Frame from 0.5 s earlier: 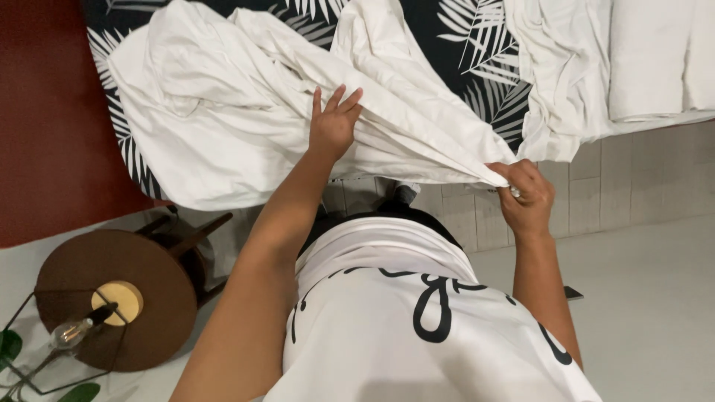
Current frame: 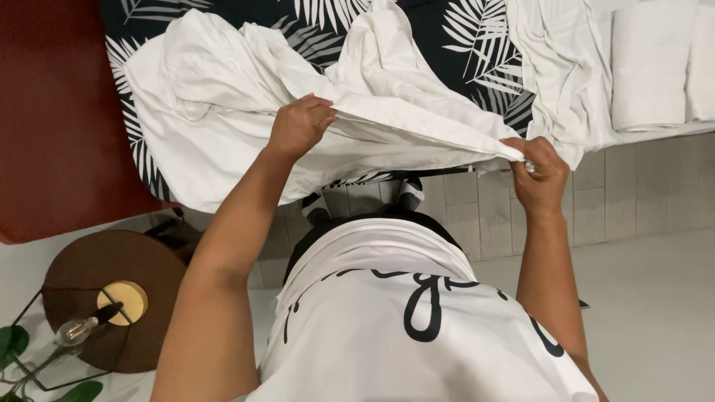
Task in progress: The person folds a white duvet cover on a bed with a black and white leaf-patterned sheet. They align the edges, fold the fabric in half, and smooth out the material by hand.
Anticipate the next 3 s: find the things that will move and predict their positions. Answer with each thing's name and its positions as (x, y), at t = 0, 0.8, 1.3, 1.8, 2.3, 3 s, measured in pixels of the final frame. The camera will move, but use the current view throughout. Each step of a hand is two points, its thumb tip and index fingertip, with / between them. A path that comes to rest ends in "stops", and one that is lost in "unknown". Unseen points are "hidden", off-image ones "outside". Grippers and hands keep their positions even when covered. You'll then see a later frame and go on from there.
white duvet cover: (307, 112) (304, 120) (298, 127) (291, 113) (295, 117) (298, 117)
left hand: (334, 117)/(330, 113) (290, 111)/(300, 113) (264, 112)/(270, 108) (307, 128)/(316, 125) (328, 140)/(354, 129) (340, 144)/(362, 134)
right hand: (506, 150)/(506, 139) (518, 98)/(516, 89) (512, 86)/(512, 81) (506, 75)/(508, 74) (507, 114)/(510, 109) (510, 109)/(514, 106)

